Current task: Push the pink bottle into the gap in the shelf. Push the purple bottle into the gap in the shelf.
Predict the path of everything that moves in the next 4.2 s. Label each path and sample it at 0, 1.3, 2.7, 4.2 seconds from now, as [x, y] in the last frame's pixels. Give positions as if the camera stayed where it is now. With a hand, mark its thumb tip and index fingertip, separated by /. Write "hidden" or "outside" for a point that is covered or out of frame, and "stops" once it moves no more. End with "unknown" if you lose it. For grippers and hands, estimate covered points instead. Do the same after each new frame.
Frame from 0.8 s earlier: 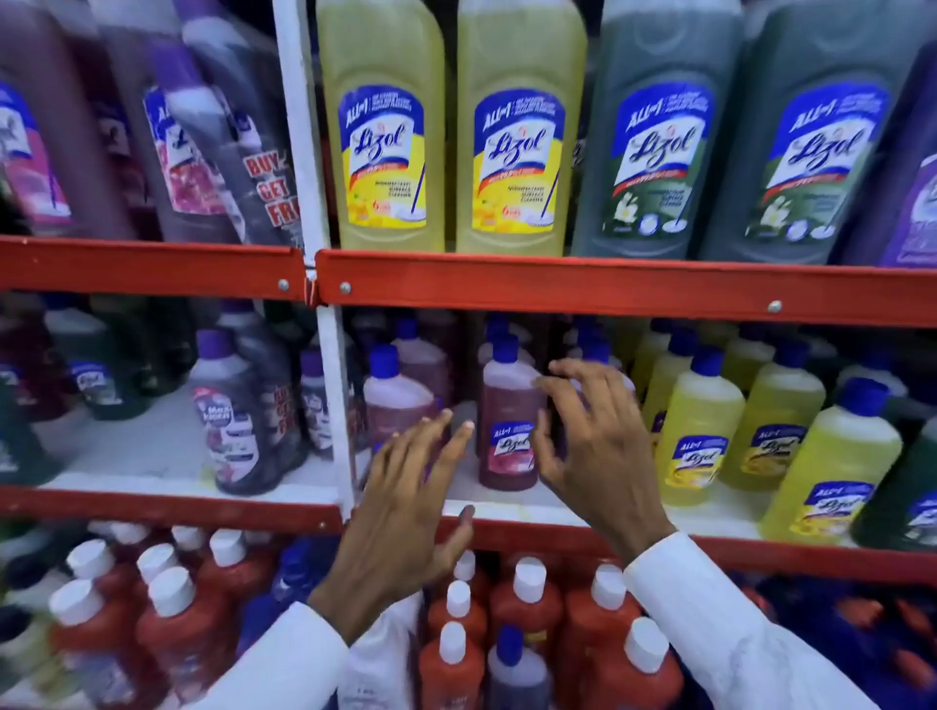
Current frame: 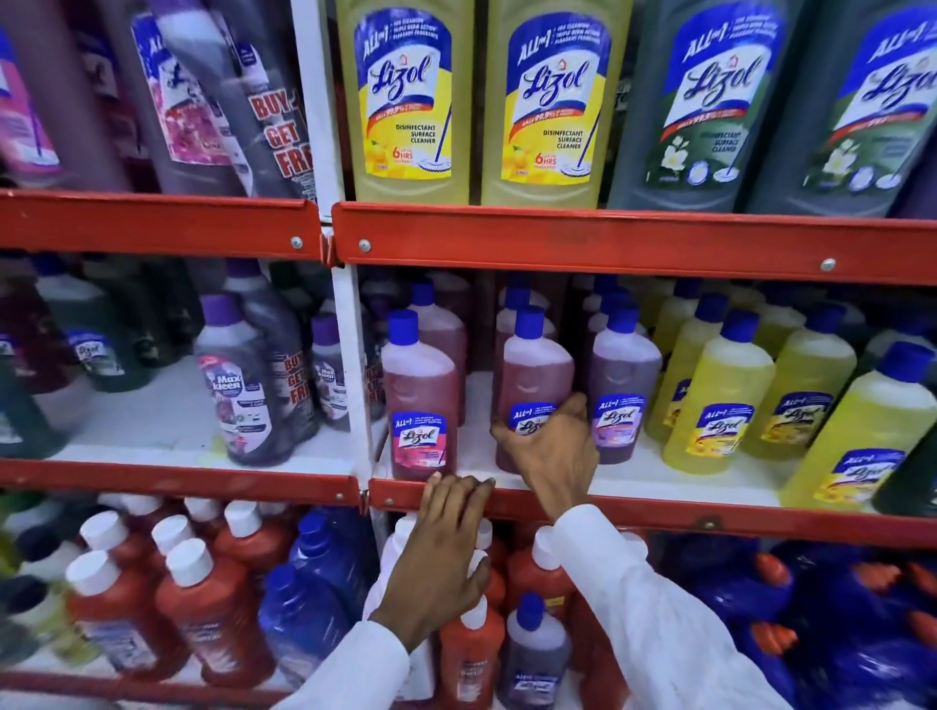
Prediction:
pink Lizol bottle: [533, 392] [534, 414] stops
purple Lizol bottle: [621, 389] [622, 394] [641, 419] [641, 419]
yellow Lizol bottle: [719, 398] [719, 398] [725, 393] [744, 425]
left hand: [485, 562]/[489, 488] [491, 567]/[486, 486] [500, 555]/[479, 489] [527, 476]/[509, 441]
right hand: [494, 420]/[562, 407] [575, 429]/[647, 416] [673, 431]/[750, 424] [557, 493]/[555, 449]

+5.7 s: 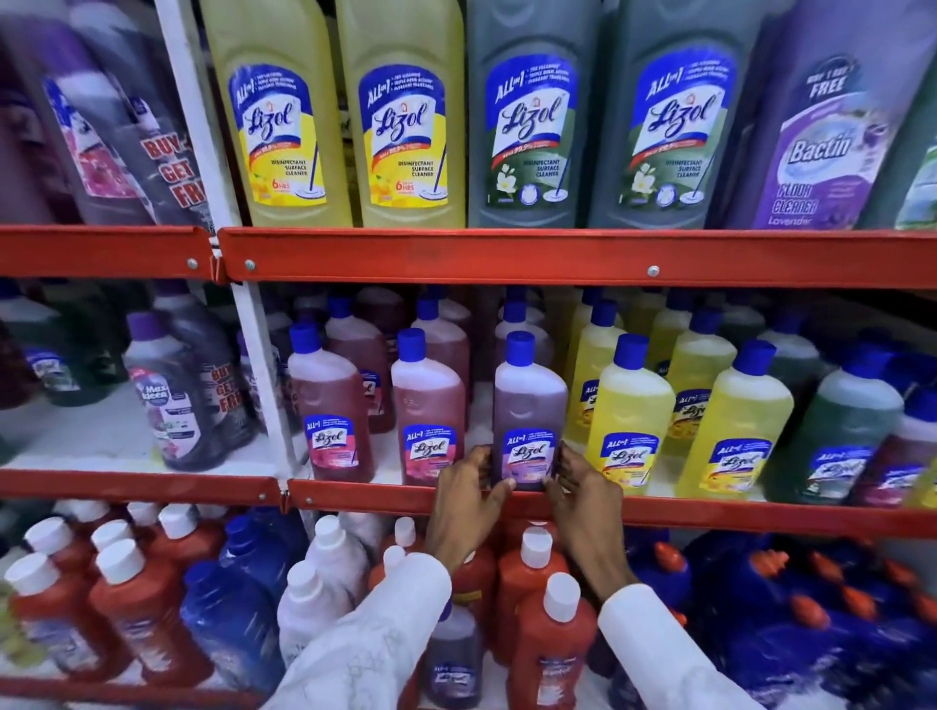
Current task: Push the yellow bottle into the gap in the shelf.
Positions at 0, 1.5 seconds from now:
left hand: [516, 477]/[502, 452] [616, 477]/[602, 434]
right hand: [546, 480]/[548, 439] [666, 481]/[679, 446]

